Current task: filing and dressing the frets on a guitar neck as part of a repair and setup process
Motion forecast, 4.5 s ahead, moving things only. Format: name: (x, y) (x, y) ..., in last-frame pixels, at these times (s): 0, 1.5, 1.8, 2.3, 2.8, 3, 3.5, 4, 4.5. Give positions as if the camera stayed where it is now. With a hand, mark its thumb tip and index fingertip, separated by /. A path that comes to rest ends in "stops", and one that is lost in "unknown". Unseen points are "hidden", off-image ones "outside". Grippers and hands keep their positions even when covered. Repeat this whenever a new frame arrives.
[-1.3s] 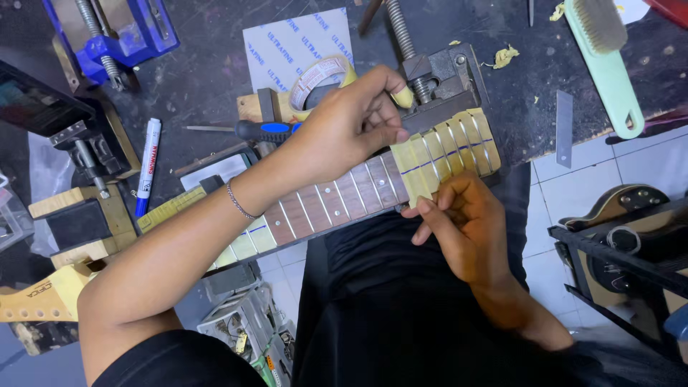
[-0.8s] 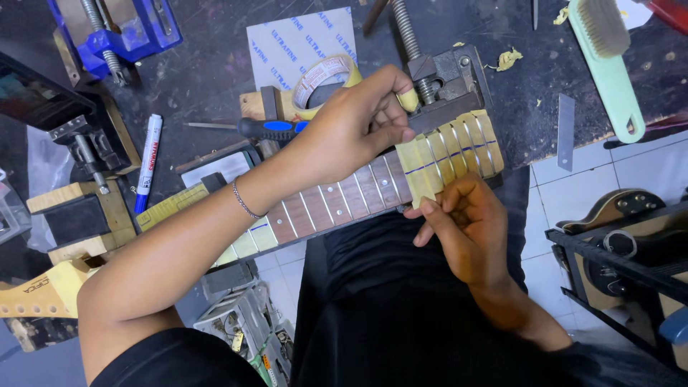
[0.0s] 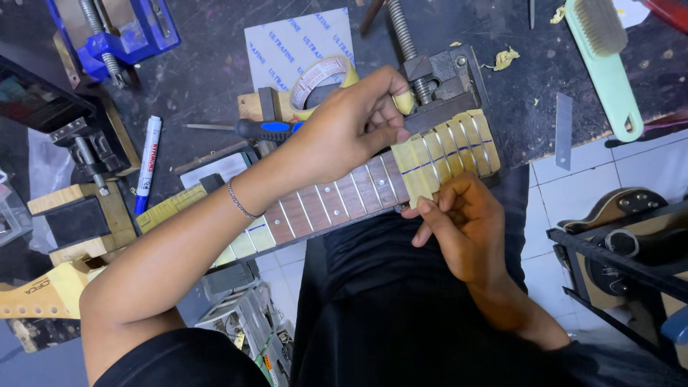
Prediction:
left hand: (407, 135)/(404, 106) (413, 124)/(410, 103) (410, 123)/(408, 93) (398, 138)/(398, 114) (408, 162)/(408, 99) (400, 151)/(416, 112) (398, 134)/(407, 93) (407, 127)/(402, 84) (407, 127)/(405, 92)
right hand: (423, 201)/(444, 210) (433, 188)/(454, 199) (426, 192)/(446, 202) stops

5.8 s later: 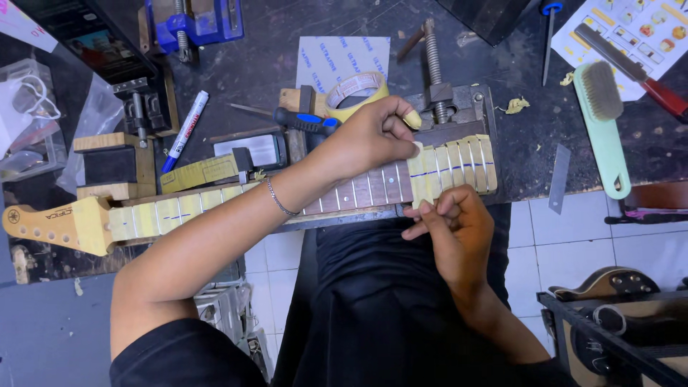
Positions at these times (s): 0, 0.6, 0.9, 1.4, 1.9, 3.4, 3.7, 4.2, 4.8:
left hand: (410, 147)/(416, 123) (418, 166)/(419, 121) (425, 187)/(420, 129) (424, 192)/(421, 129) (419, 192)/(424, 124) (413, 143)/(415, 121) (414, 136)/(417, 122) (422, 135)/(424, 122) (424, 134)/(428, 119)
right hand: (427, 199)/(439, 212) (428, 198)/(440, 212) (428, 198)/(438, 209) (443, 206)/(448, 197) (511, 211)/(529, 204) (417, 159)/(428, 86) (419, 176)/(416, 91) (421, 190)/(413, 99) (421, 174)/(420, 104)

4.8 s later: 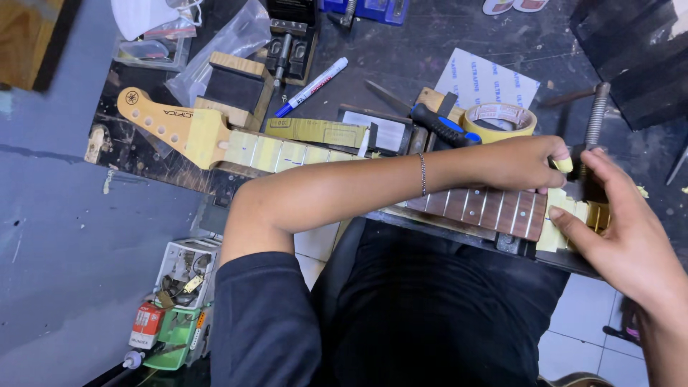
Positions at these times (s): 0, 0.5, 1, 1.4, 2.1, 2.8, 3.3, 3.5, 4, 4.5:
steel utility knife blade: (682, 264) (682, 264) (682, 264) (682, 264) (682, 264) (682, 264) (682, 264) (682, 264) (656, 272) (625, 289)
left hand: (563, 182)/(566, 169) (568, 184)/(571, 165) (566, 184)/(568, 168) (568, 185)/(569, 171) (563, 185)/(564, 176) (556, 184)/(557, 173) (557, 182)/(554, 173) (558, 185)/(552, 175) (554, 200)/(548, 165) (554, 190)/(555, 166)
right hand: (560, 217)/(586, 153) (564, 201)/(600, 143) (558, 229)/(606, 159) (553, 245)/(621, 174) (554, 247)/(628, 181) (566, 202)/(612, 133) (565, 206)/(612, 134) (535, 263)/(579, 172) (664, 294)/outside (619, 297)/(644, 282)

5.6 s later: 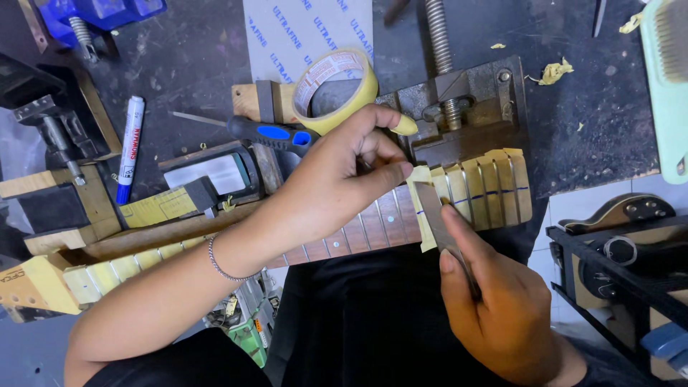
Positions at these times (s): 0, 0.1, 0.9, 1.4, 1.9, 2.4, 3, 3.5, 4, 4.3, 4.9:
steel utility knife blade: (441, 228) (439, 227) (448, 260) (430, 292) (446, 287) (450, 291) (451, 296) (444, 292) (453, 308) (452, 302) (444, 297)
left hand: (407, 169)/(407, 127) (407, 169)/(405, 128) (408, 167)/(407, 127) (411, 169)/(406, 121) (410, 171)/(409, 132) (412, 172)/(411, 133) (411, 171)/(411, 132) (410, 174)/(408, 132) (414, 260)/(433, 249) (417, 263)/(421, 254) (404, 270)/(412, 266)
right hand: (450, 259)/(450, 216) (450, 259)/(451, 215) (469, 295)/(461, 253) (460, 324)/(446, 284) (469, 311)/(462, 276) (472, 310)/(471, 277) (481, 314)/(474, 284) (476, 309)/(468, 281) (475, 311)/(467, 282) (476, 306)/(468, 277) (472, 311)/(460, 283)

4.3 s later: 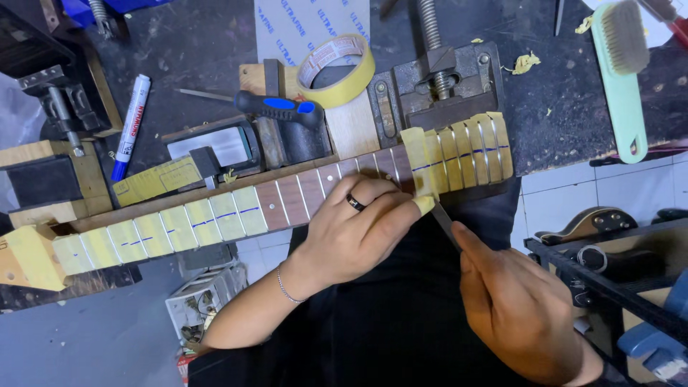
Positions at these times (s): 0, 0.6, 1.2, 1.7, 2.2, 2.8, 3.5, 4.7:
steel utility knife blade: (448, 227) (441, 224) (454, 240) (443, 177) (436, 175) (445, 216) (492, 233) (508, 225)
thin offcut of masking tape: hidden hidden (417, 201) (418, 199) (417, 197) (417, 194) (380, 135) (405, 84)
left hand: (414, 210)/(418, 200) (402, 215)/(409, 215) (405, 205)/(402, 206) (405, 203)/(396, 200) (405, 203)/(397, 201) (405, 204)/(393, 205) (359, 129)/(346, 116) (399, 91)/(414, 88)
right hand: (467, 256)/(459, 226) (463, 261)/(453, 232) (482, 267)/(472, 238) (464, 210)/(464, 173) (456, 208)/(453, 173) (464, 249)/(461, 215) (517, 262)/(509, 222) (520, 253)/(531, 212)

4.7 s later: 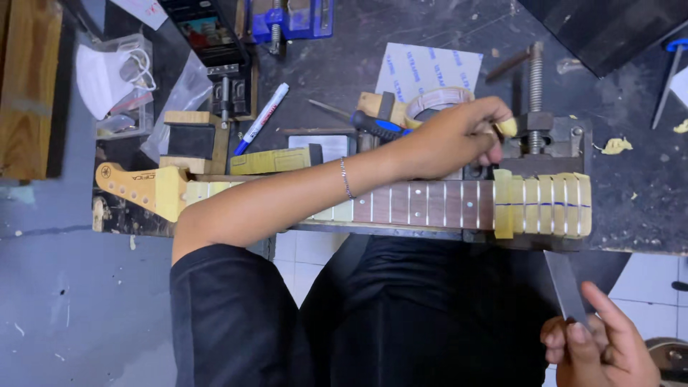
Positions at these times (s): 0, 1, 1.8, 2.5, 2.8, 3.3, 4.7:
steel utility knife blade: (566, 290) (551, 304) (540, 314) (553, 306) (558, 305) (566, 302) (680, 364)
thin offcut of masking tape: (499, 134) (521, 155) hidden hidden hidden hidden hidden
left hand: (491, 139)/(506, 139) (528, 175)/(528, 141) (500, 177)/(502, 150) (500, 174)/(506, 132) (494, 192)/(502, 129) (504, 221)/(526, 134) (505, 201)/(546, 145)
right hand: (575, 320)/(594, 285) (564, 343)/(578, 287) (550, 349)/(558, 301) (561, 344)/(574, 296) (568, 341)/(585, 293) (575, 342)/(602, 292) (667, 382)/(684, 358)

